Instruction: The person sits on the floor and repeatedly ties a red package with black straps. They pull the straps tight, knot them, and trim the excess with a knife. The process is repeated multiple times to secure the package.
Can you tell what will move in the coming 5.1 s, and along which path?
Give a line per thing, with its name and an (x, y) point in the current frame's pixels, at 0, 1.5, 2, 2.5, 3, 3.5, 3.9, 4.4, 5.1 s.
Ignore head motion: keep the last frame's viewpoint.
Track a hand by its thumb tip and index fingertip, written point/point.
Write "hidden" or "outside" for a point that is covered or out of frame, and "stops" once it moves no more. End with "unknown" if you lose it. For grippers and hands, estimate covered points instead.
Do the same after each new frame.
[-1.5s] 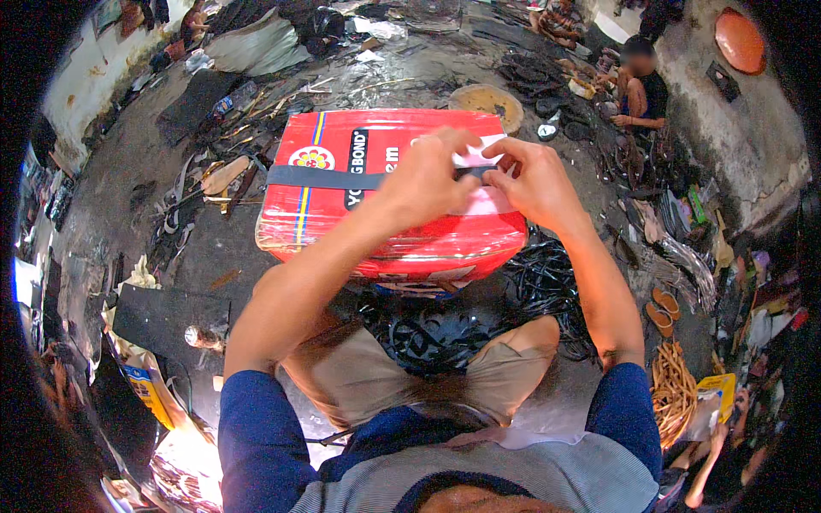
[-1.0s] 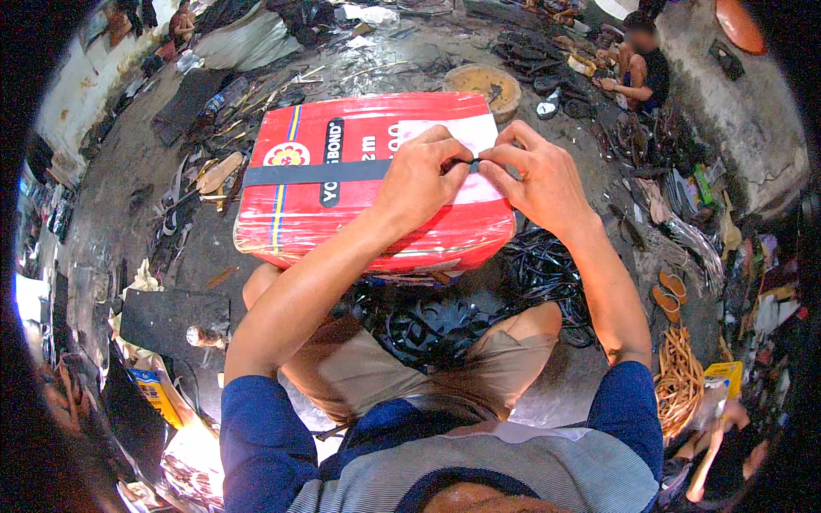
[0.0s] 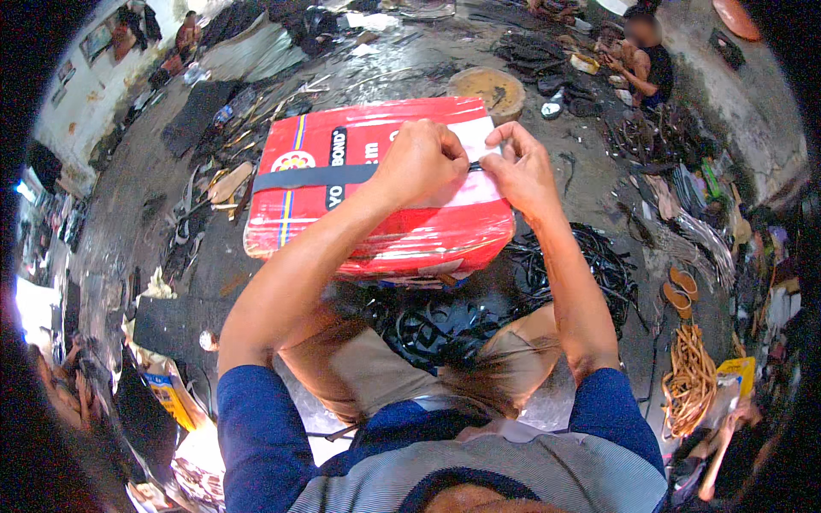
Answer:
black strap: (362, 173) (486, 221) (484, 221) (490, 228) (556, 275) hidden hidden hidden hidden
black strap: hidden hidden hidden hidden hidden (498, 324) (495, 314) (398, 219) (365, 180)
left hand: (459, 163)/(456, 161) (485, 167)/(489, 163) (486, 164)/(491, 161) (475, 177)/(495, 164) (497, 332)/(505, 310) (493, 342)/(480, 334) (486, 327)/(493, 288) (276, 249)/(272, 245) (473, 169)/(468, 149)
right hand: (485, 156)/(492, 154) (487, 254)/(489, 260) (488, 263)/(490, 267) (502, 272)/(506, 273) (586, 254)/(583, 257) (513, 334)/(513, 306) (505, 321)/(512, 301) (542, 202)/(545, 191) (486, 166)/(489, 151)

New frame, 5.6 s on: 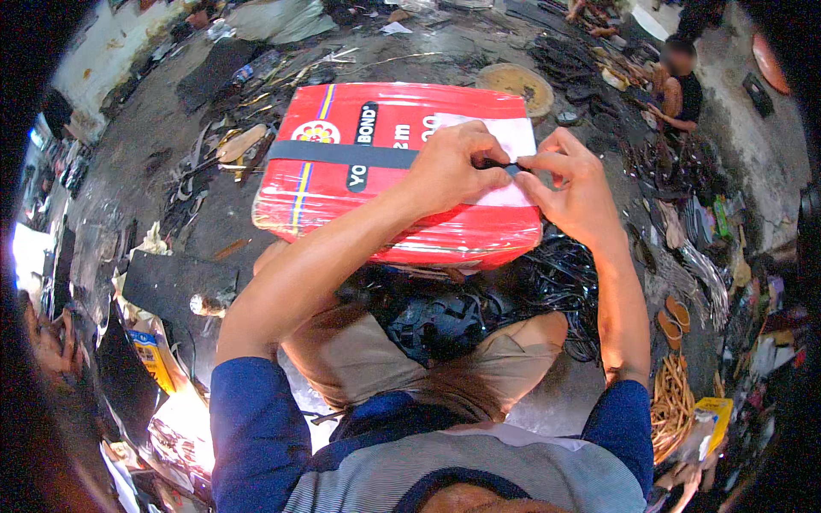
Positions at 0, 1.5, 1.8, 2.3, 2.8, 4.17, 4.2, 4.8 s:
black strap: (391, 158) (398, 160) (387, 162) (501, 219) (512, 221) hidden hidden hidden
black strap: hidden hidden hidden hidden hidden (494, 331) (493, 331) (423, 227)
left hand: (503, 177)/(501, 163) (522, 163)/(521, 160) (518, 163)/(518, 161) (518, 160)/(514, 162) (511, 178)/(535, 165) (486, 335)/(487, 328) (485, 333)/(487, 327) (265, 265)/(278, 271)
right hand: (525, 177)/(527, 165) (530, 125)/(533, 138) (515, 172)/(511, 178) (496, 259)/(496, 265) (504, 269)/(507, 274) (503, 333)/(506, 318) (506, 329)/(509, 313) (595, 206)/(590, 203)

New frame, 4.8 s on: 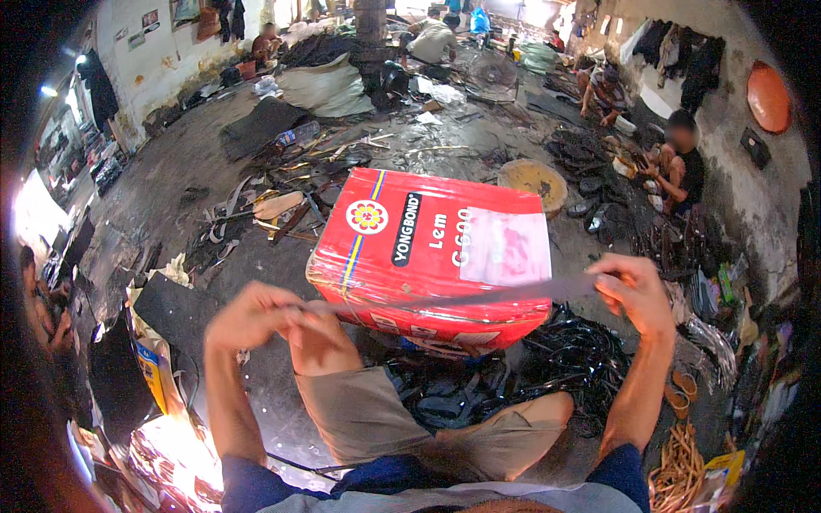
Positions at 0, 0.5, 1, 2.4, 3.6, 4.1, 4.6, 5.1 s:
black strap: (452, 299) (416, 239) (418, 244) (420, 245) (409, 258) (518, 305) (524, 311) (538, 363)
left hand: (306, 314)/(315, 323) (497, 248)/(504, 227) (510, 267)/(507, 258) (512, 265)/(510, 261) (529, 262)/(532, 257) (531, 260)/(531, 256) (527, 264)/(542, 258) (519, 392)/(538, 377)
right hand: (593, 282)/(590, 281) (511, 255)/(521, 243) (524, 267)/(529, 260) (526, 263)/(541, 252) (528, 266)/(526, 271) (510, 341)/(510, 345) (514, 354)/(519, 354) (555, 349)/(554, 353)

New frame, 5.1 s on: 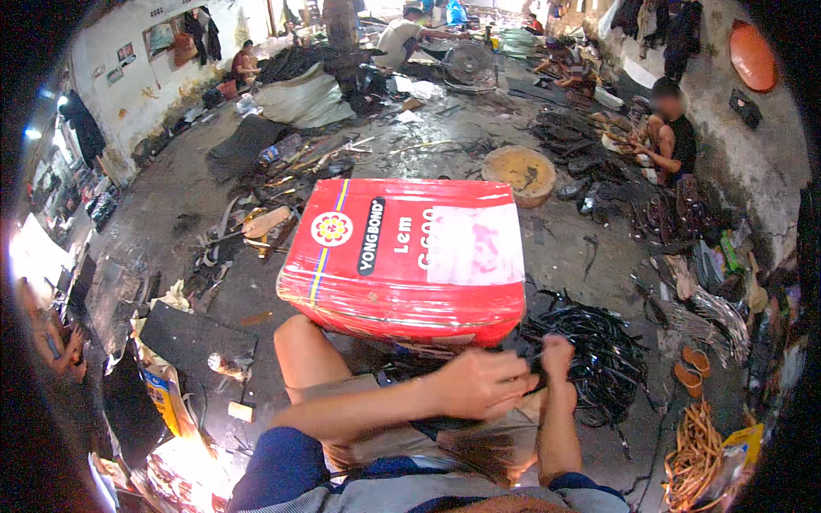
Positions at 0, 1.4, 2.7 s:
black strap: hidden (470, 300) (400, 250)
left hand: (514, 393)/(533, 377) (304, 353)/(298, 353) (497, 265)/(494, 253)
right hand: (561, 342)/(560, 345) (647, 225)/(647, 209) (514, 264)/(516, 253)

